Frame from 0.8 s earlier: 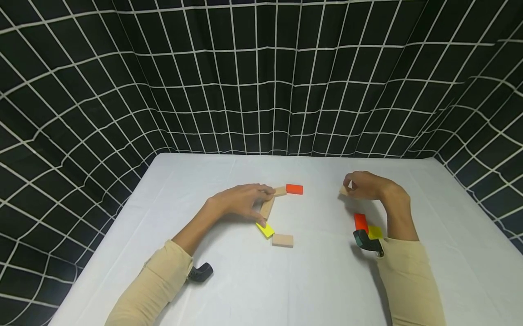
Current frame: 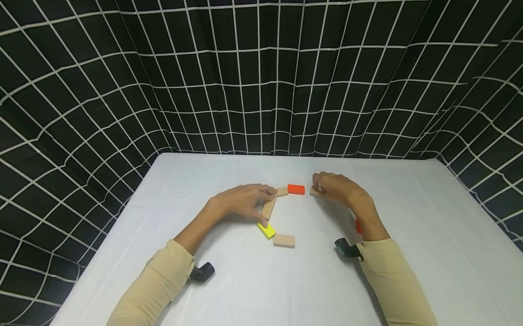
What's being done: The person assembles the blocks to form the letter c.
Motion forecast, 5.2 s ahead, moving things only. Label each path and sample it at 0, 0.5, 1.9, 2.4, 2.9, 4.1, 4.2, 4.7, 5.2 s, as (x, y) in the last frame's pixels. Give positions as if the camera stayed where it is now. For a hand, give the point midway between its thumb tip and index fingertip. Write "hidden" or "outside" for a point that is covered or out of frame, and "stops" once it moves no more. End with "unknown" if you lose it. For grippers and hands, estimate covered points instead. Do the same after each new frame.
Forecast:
red rectangular block: (359, 225) (359, 225) (359, 225) (359, 225) (358, 216) (324, 226) (320, 230) (306, 241) (304, 241)
right hand: (324, 193) (323, 195) (329, 196) (361, 213) (361, 219) (336, 228) (332, 230) (317, 240) (314, 241)

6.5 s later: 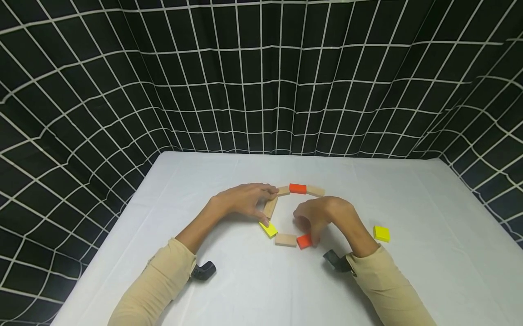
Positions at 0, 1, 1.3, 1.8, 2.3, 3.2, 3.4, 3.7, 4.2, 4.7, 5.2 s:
yellow square block: (382, 234) (382, 234) (382, 234) (376, 223) (372, 221) (339, 226) (332, 230) (326, 235) stops
right hand: (316, 238) (364, 219) (386, 225) (383, 221) (379, 226) (349, 228) (341, 231) (333, 237) (327, 238) (326, 239) (327, 232)

